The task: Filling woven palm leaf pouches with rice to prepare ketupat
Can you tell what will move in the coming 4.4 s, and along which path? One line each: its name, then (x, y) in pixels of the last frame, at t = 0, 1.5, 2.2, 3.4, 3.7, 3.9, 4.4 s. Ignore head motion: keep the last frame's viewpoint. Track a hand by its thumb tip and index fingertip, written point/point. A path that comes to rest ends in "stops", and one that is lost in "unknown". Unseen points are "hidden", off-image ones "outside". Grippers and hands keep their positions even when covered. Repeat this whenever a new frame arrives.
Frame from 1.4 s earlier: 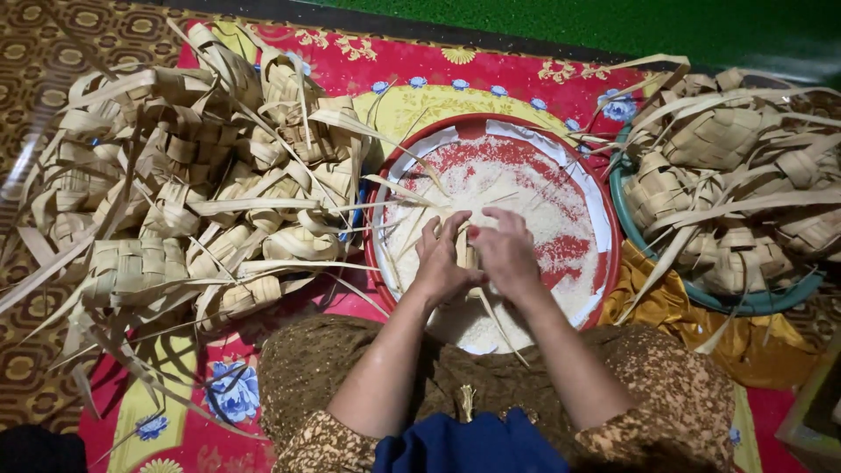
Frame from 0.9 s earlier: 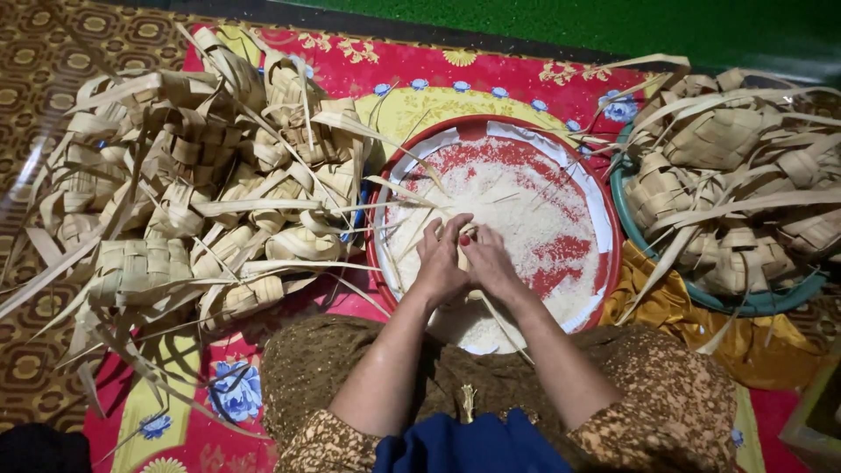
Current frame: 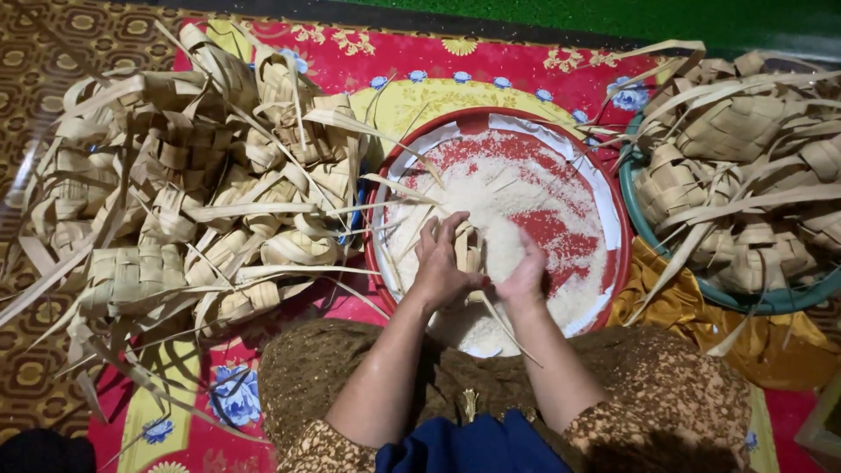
right hand: (526, 230)/(508, 223) (531, 219)/(516, 213) (560, 173)/(520, 176) (466, 237)/(464, 249) (468, 226)/(468, 249) (455, 233)/(457, 237) (484, 254)/(483, 224)

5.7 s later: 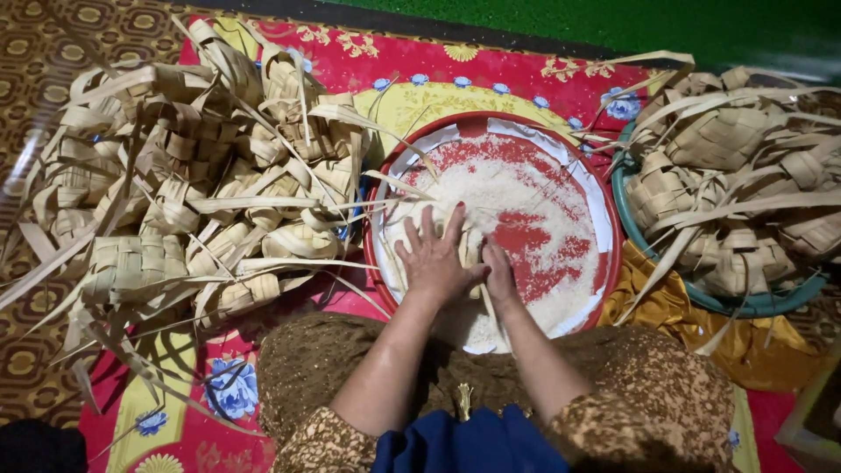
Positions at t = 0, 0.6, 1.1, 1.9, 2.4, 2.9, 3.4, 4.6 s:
woven palm leaf pouch: (467, 250) (464, 252) (453, 265) (450, 248) (508, 247) (497, 244) (505, 247) (506, 253)
left hand: (490, 275)/(462, 213) (494, 287)/(461, 208) (468, 248)/(431, 215) (442, 240)/(438, 230) (502, 274)/(470, 200) (518, 287)/(483, 202) (534, 301)/(498, 203) (528, 294)/(518, 230)
right hand: (486, 248)/(478, 228) (494, 226)/(493, 210) (482, 322)/(479, 306) (447, 275)/(464, 234) (528, 244)/(521, 231) (518, 224)/(501, 242) (520, 249)/(501, 243) (532, 245)/(516, 233)

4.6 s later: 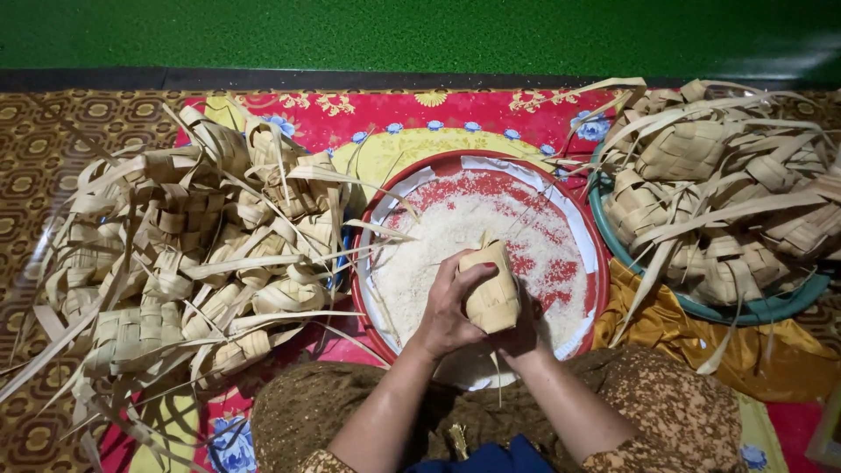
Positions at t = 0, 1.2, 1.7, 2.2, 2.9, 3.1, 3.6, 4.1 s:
woven palm leaf pouch: (490, 286) (497, 294) (485, 278) (483, 270) (495, 272) (493, 277) (478, 280) (482, 265)
left hand: (513, 328)/(493, 266) (506, 341)/(474, 240) (496, 333)/(468, 236) (485, 319)/(466, 246) (484, 296)/(455, 229) (493, 325)/(464, 227) (505, 327)/(484, 248) (478, 279)/(455, 254)
right hand: (518, 275)/(502, 264) (507, 258)/(496, 250) (500, 263)/(492, 256) (482, 278)/(497, 255) (496, 275)/(511, 241) (520, 266)/(510, 265) (513, 271)/(497, 267) (481, 287)/(494, 264)

